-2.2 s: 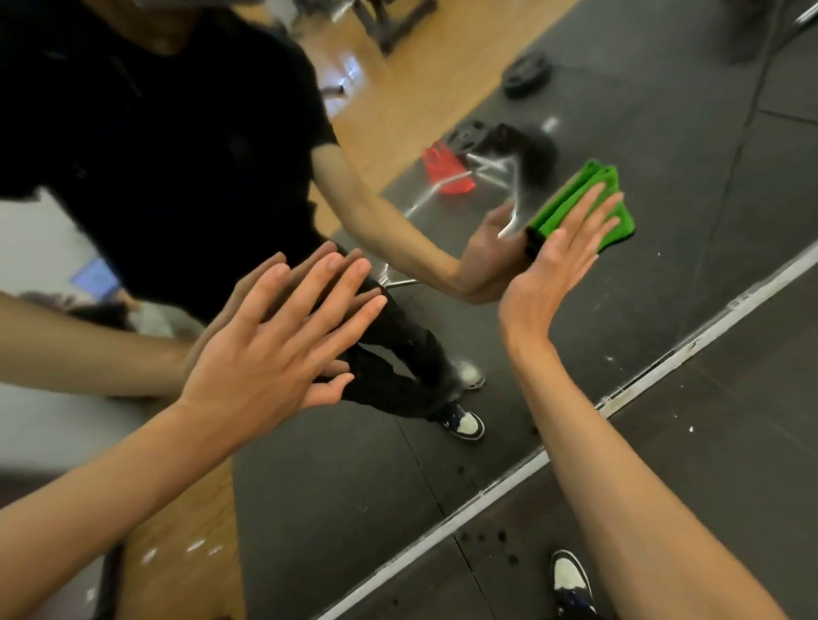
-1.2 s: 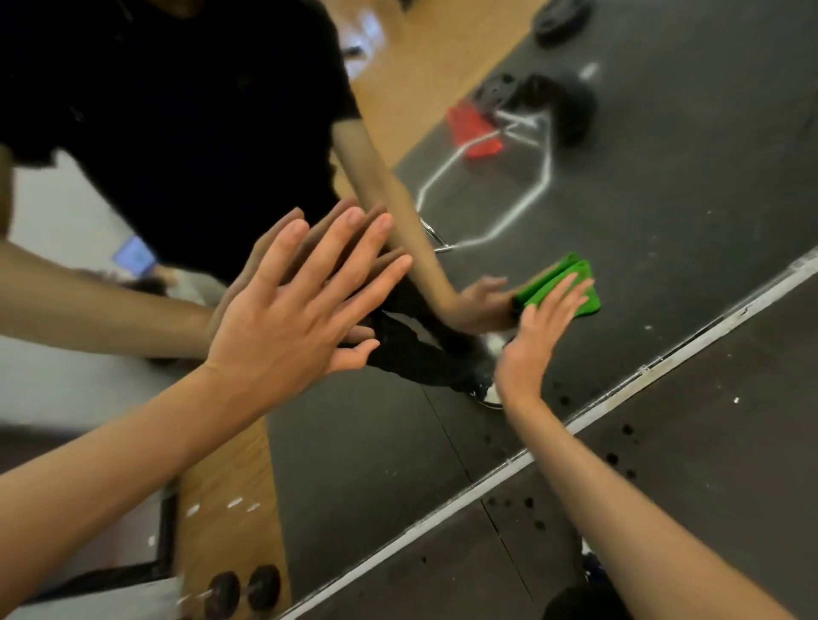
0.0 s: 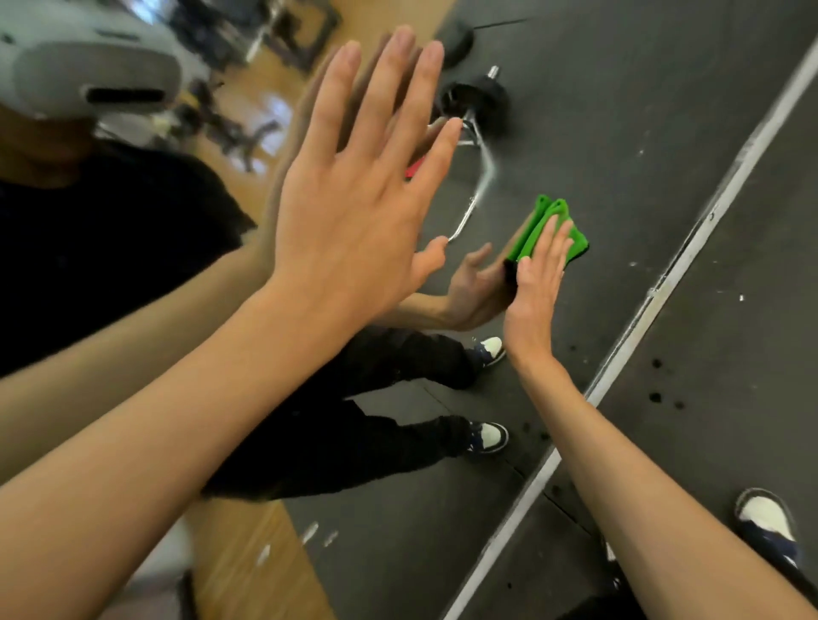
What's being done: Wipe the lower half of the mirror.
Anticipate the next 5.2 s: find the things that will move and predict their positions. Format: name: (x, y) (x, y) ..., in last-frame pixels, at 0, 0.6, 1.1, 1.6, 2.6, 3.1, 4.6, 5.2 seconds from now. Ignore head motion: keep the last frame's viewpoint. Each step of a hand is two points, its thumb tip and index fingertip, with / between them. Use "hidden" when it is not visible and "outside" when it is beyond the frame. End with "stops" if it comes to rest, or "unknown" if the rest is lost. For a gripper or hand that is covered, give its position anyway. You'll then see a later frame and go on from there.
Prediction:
green folded cloth: (555, 235) (532, 295) (567, 249) (495, 313) (484, 359) (482, 311) (499, 344) (493, 344)
left hand: (451, 225)/(452, 98) (421, 384)/(413, 292) (413, 382)/(421, 293) (408, 378)/(421, 297) (412, 374)/(412, 300) (407, 375)/(414, 299) (412, 364)/(411, 302) (407, 370)/(411, 300)
right hand: (530, 257)/(557, 219) (503, 318)/(531, 275) (555, 261)/(574, 231) (456, 335)/(485, 288) (448, 384)/(480, 342) (449, 338)/(477, 290) (468, 368)/(502, 326) (465, 367)/(490, 325)

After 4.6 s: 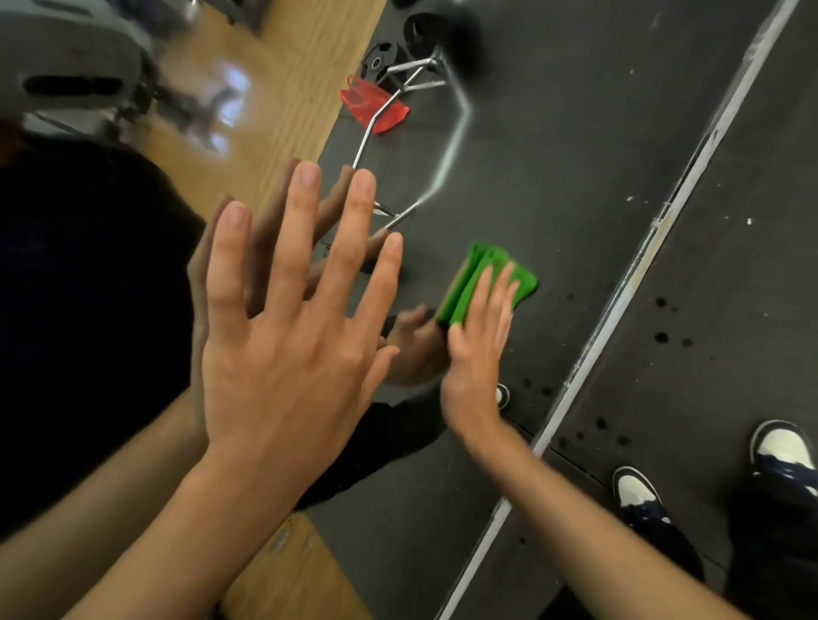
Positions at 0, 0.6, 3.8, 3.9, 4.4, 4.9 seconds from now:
green folded cloth: (495, 284) (487, 284) (549, 175) (491, 245) (554, 236) (501, 294)
right hand: (459, 318)/(496, 261) (454, 318)/(481, 260) (534, 203)/(562, 162) (455, 281)/(484, 225) (539, 247)/(559, 218) (478, 325)/(500, 274)

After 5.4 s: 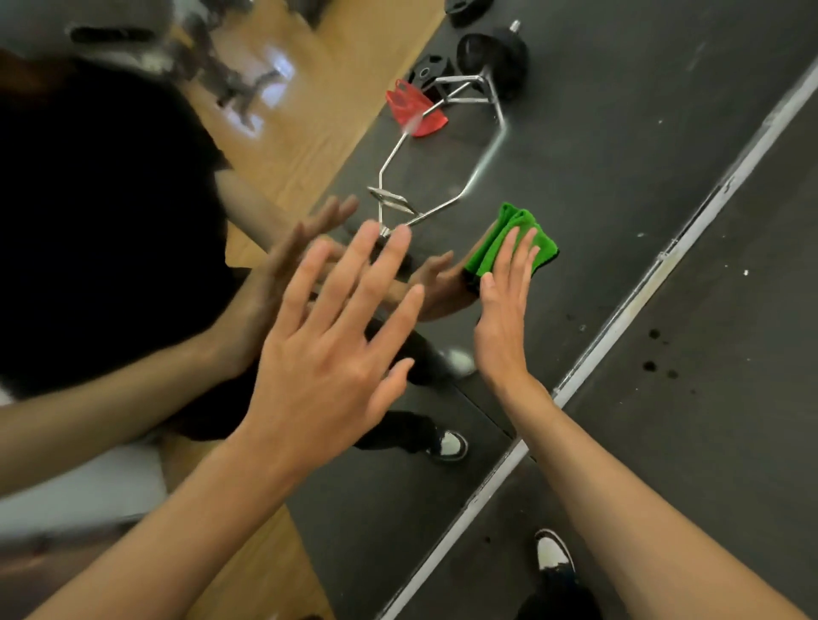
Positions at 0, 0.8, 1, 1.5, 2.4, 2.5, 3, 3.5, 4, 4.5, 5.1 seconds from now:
green folded cloth: (519, 245) (395, 443) (409, 424) (374, 457) (442, 300) (455, 246) (430, 389) (380, 473) (439, 340) (467, 292) (455, 297)
left hand: (394, 344)/(399, 279) (326, 426)/(336, 349) (327, 425)/(338, 349) (321, 421)/(328, 345) stops
right hand: (496, 270)/(520, 229) (359, 464)/(395, 426) (375, 442)/(413, 404) (344, 482)/(367, 446) (410, 321)/(441, 275) (425, 278)/(454, 221) (404, 407)/(428, 373) (345, 497)/(376, 461) (384, 367)/(428, 317) (423, 321)/(465, 272) (410, 326)/(454, 273)

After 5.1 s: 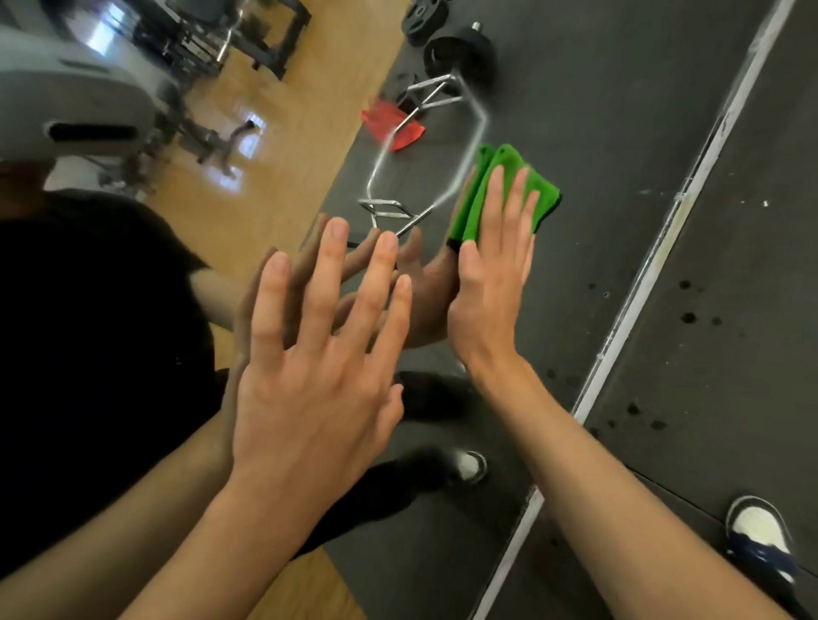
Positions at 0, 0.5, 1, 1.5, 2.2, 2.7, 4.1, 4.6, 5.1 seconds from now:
green folded cloth: (514, 194) (488, 310) (475, 385) (447, 402) (459, 400) (460, 403) (391, 476) (375, 459) (386, 456)
left hand: (377, 367)/(382, 265) (381, 368)/(379, 268) (383, 366)/(377, 271) (386, 368)/(377, 273) (406, 385)/(389, 290) outside/(238, 540) outside/(192, 572) outside/(196, 567) outside/(194, 563)
right hand: (467, 236)/(504, 174) (453, 342)/(482, 286) (444, 411)/(472, 361) (420, 446)/(426, 389) (434, 431)/(461, 380) (431, 426)/(458, 374) (367, 514)/(380, 449) (349, 504)/(366, 427) (351, 503)/(377, 426)

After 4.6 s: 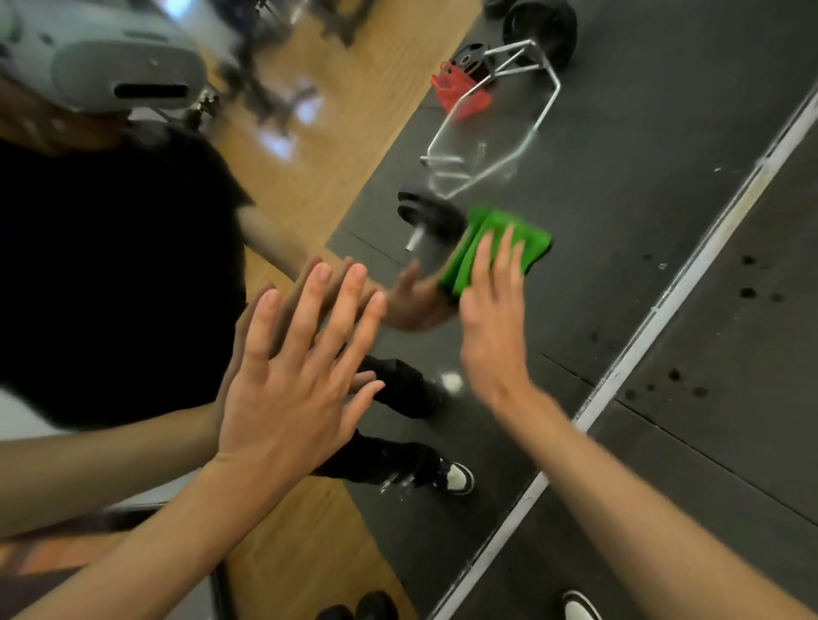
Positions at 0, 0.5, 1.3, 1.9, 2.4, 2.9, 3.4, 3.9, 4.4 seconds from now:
green folded cloth: (502, 249) (507, 256) (487, 246) (512, 265) (473, 359) (434, 390) (502, 263) (528, 239) (461, 395)
right hand: (476, 282)/(493, 229) (472, 290)/(498, 237) (441, 297)/(465, 237) (473, 295)/(503, 242) (448, 385)/(465, 340) (393, 423)/(421, 376) (453, 300)/(489, 246) (504, 257)/(532, 214) (429, 418)/(459, 376)

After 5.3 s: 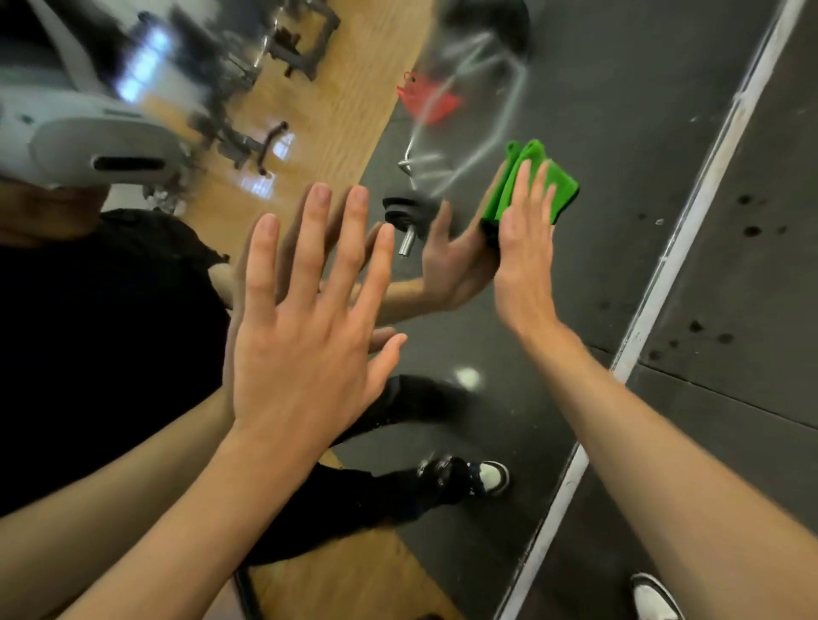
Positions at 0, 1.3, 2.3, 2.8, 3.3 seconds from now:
green folded cloth: (537, 187) (533, 210) (452, 373) (450, 375) (417, 427)
left hand: (394, 323)/(379, 216) (398, 325)/(381, 218) (276, 561)/(256, 475) (276, 593)/(228, 500) (277, 584)/(238, 504)
right hand: (508, 211)/(527, 164) (509, 232)/(533, 187) (425, 407)/(450, 351) (421, 412)/(451, 350) (387, 459)/(422, 400)

